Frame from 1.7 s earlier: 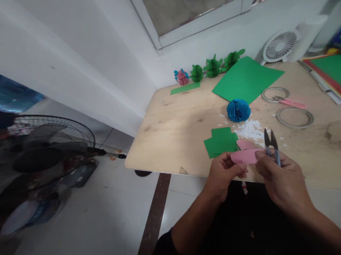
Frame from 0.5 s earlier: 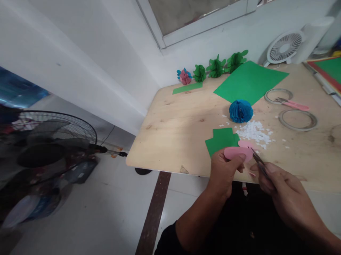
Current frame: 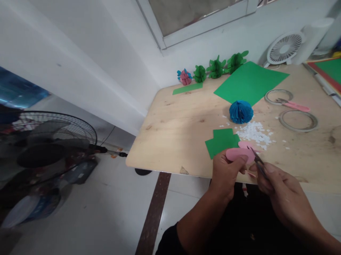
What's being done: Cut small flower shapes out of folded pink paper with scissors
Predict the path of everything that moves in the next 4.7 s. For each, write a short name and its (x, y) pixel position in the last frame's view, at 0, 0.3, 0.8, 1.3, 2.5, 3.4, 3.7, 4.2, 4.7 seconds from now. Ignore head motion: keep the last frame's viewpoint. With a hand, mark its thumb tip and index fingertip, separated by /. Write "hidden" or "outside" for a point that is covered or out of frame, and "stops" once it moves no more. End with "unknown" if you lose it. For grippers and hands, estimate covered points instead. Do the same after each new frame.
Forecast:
pink paper piece: (240, 155) (242, 155) (242, 155) (240, 155) (236, 154) (237, 154) (242, 159) (245, 157) (250, 158)
blue-handled snip scissors: (261, 165) (261, 165) (261, 165) (261, 167) (259, 167) (265, 157) (265, 156) (265, 148) (264, 151)
left hand: (249, 156)/(247, 160) (251, 157)/(248, 161) (250, 158)/(247, 162) (250, 160)/(245, 165) (252, 164)/(244, 165) (254, 159)/(243, 164) (254, 160)/(247, 166) (247, 158)/(241, 163) (252, 159)/(244, 163)
right hand: (261, 164)/(268, 187) (263, 164)/(269, 187) (263, 164)/(268, 187) (263, 168)/(267, 185) (262, 168)/(258, 179) (260, 165)/(252, 164) (250, 164)/(250, 164) (255, 157)/(258, 160) (250, 161)/(257, 163)

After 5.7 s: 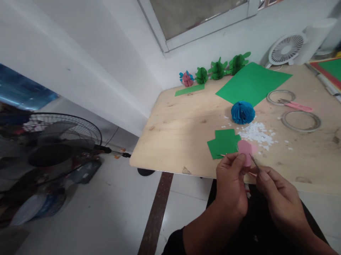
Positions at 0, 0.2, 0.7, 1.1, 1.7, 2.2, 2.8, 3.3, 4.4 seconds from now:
pink paper piece: (245, 152) (248, 154) (249, 157) (248, 157) (249, 158) (249, 158) (245, 155) (248, 158) (252, 161)
left hand: (248, 155)/(243, 158) (251, 155)/(245, 161) (254, 159)/(247, 162) (253, 158)/(247, 162) (253, 159)/(248, 162) (254, 158)/(249, 162) (249, 156)/(243, 161) (253, 159)/(249, 163) (254, 158)/(248, 159)
right hand: (257, 172)/(249, 173) (257, 171)/(255, 180) (259, 166)/(264, 186) (259, 166)/(266, 187) (261, 165)/(267, 189) (261, 166)/(270, 189) (263, 167)/(271, 194) (262, 164)/(268, 191) (263, 164)/(272, 191)

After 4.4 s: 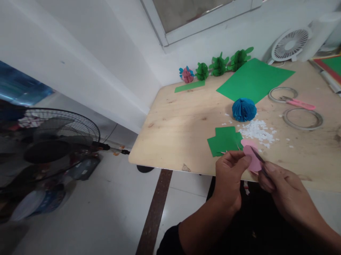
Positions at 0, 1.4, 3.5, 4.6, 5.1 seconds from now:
pink paper piece: (253, 159) (255, 159) (249, 164) (244, 168) (244, 168)
left hand: (255, 155)/(249, 157) (256, 156)/(249, 160) (258, 161)/(245, 161) (250, 164)/(243, 162) (250, 165)/(242, 162)
right hand: (264, 162)/(272, 188) (264, 162)/(268, 190) (267, 160)/(282, 184) (264, 161)/(258, 177) unknown

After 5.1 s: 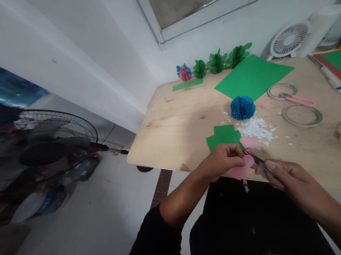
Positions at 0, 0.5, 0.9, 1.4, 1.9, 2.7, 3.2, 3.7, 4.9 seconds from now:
pink paper piece: (243, 168) (244, 162) (243, 160) (243, 160) (244, 161) (245, 154) (246, 155) (249, 155) (245, 153)
blue-handled snip scissors: (262, 163) (264, 164) (262, 168) (261, 169) (262, 170) (261, 167) (258, 166) (256, 163) (253, 163)
left hand: (250, 165)/(241, 162) (251, 161)/(240, 159) (250, 157)/(240, 156) (252, 156)/(240, 156) (255, 158)/(242, 157) (253, 159)/(245, 161) (250, 155)/(244, 161) (252, 154)/(245, 163) (249, 153)/(242, 161)

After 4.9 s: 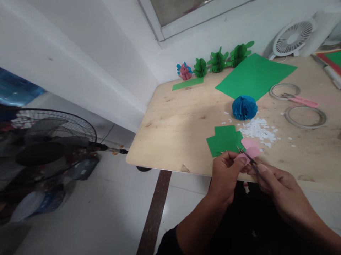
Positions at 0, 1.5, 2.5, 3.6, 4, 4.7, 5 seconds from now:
blue-handled snip scissors: (255, 166) (250, 163) (255, 166) (260, 160) (261, 158) (262, 158) (259, 162)
left hand: (251, 156)/(245, 164) (248, 158)/(240, 163) (259, 170)/(243, 170) (264, 174)/(246, 172) (264, 169)/(247, 168) (250, 159)/(243, 161) (245, 154)/(240, 157)
right hand: (255, 164)/(261, 190) (250, 161)/(244, 172) (257, 171)/(249, 178) unknown

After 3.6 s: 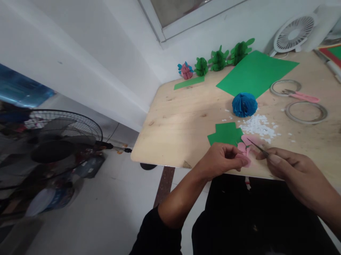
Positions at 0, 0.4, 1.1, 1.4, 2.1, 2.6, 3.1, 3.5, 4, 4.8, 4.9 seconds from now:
blue-handled snip scissors: (258, 155) (260, 152) (261, 153) (257, 157) (255, 158) (255, 158) (255, 158) (255, 158) (254, 157) (255, 160) (255, 161)
left hand: (261, 166)/(244, 166) (261, 162)/(245, 162) (249, 153)/(242, 155) (244, 148)/(238, 151) (245, 147)/(241, 151) (246, 147)/(242, 152) (247, 147)/(242, 151) (247, 147)/(241, 151) (246, 149)/(241, 152) (246, 152)/(238, 156) (247, 153)/(237, 157)

